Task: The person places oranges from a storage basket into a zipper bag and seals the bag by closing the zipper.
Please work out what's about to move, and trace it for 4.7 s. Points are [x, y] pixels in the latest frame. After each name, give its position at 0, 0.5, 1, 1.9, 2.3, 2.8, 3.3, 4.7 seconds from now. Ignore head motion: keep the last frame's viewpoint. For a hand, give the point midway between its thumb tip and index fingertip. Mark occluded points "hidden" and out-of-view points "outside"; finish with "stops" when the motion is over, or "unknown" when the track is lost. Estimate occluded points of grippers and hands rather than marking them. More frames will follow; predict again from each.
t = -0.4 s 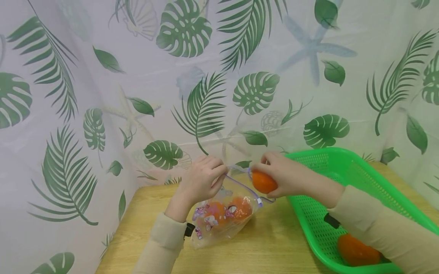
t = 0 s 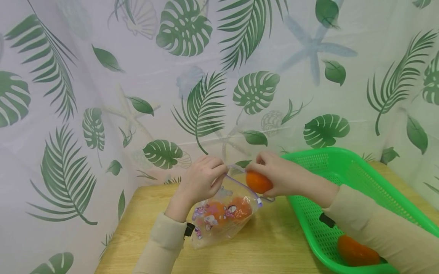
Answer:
orange: [259, 180] [254, 182] [251, 183] [254, 199] stops
right hand: [258, 181] [253, 182] [250, 183] [254, 181] [259, 181] [269, 183] [279, 183] [303, 186]

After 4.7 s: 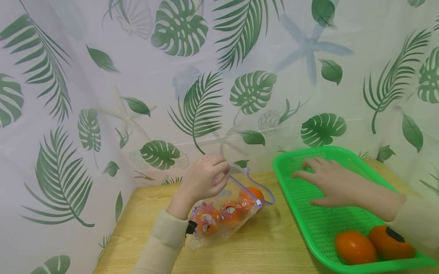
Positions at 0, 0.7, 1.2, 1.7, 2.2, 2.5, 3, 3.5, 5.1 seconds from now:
right hand: [300, 186] [313, 191] [319, 197] [324, 203] [328, 209] [333, 217] [339, 229] [339, 237] [340, 237]

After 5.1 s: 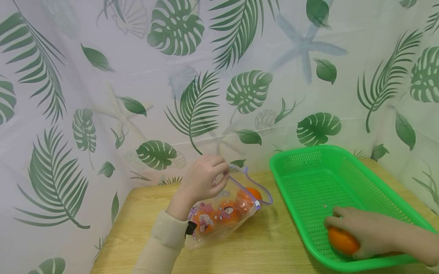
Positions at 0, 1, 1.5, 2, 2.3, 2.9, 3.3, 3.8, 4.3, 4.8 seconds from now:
orange: [346, 239] [337, 226] [332, 220] [326, 210] [322, 202] [317, 194] [311, 190] [306, 187] [300, 186] [293, 185]
right hand: [336, 235] [328, 221] [323, 214] [318, 206] [314, 198] [310, 192] [304, 188] [301, 185] [294, 184] [289, 183]

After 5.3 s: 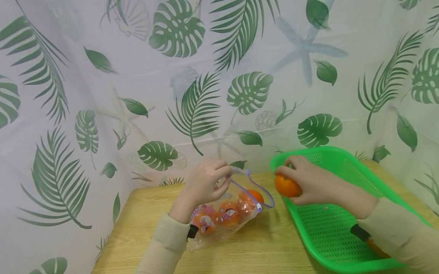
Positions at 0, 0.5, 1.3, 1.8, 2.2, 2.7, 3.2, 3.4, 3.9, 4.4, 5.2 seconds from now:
orange: [288, 185] [281, 183] [270, 181] [262, 182] [257, 183] [252, 185] [245, 189] [244, 190] [233, 198] [218, 208] [218, 208]
right hand: [285, 183] [278, 181] [269, 180] [262, 180] [257, 182] [253, 184] [247, 187] [246, 186] [249, 185] [258, 187] [274, 189]

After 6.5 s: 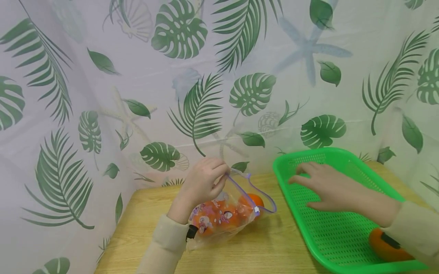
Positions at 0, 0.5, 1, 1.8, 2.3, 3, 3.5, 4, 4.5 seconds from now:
right hand: [297, 190] [306, 191] [314, 193] [331, 200] [341, 208] [354, 218] [360, 228] [362, 230] [362, 233]

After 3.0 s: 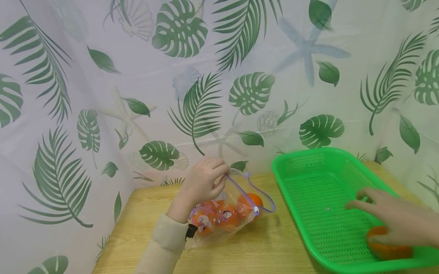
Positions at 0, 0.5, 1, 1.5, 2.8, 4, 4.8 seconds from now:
orange: [389, 244] [384, 242] [384, 242] [383, 242] [371, 228] [349, 211] [333, 204]
right hand: [352, 217] [358, 227] [360, 229] [359, 232] [356, 225] [335, 211] [320, 204]

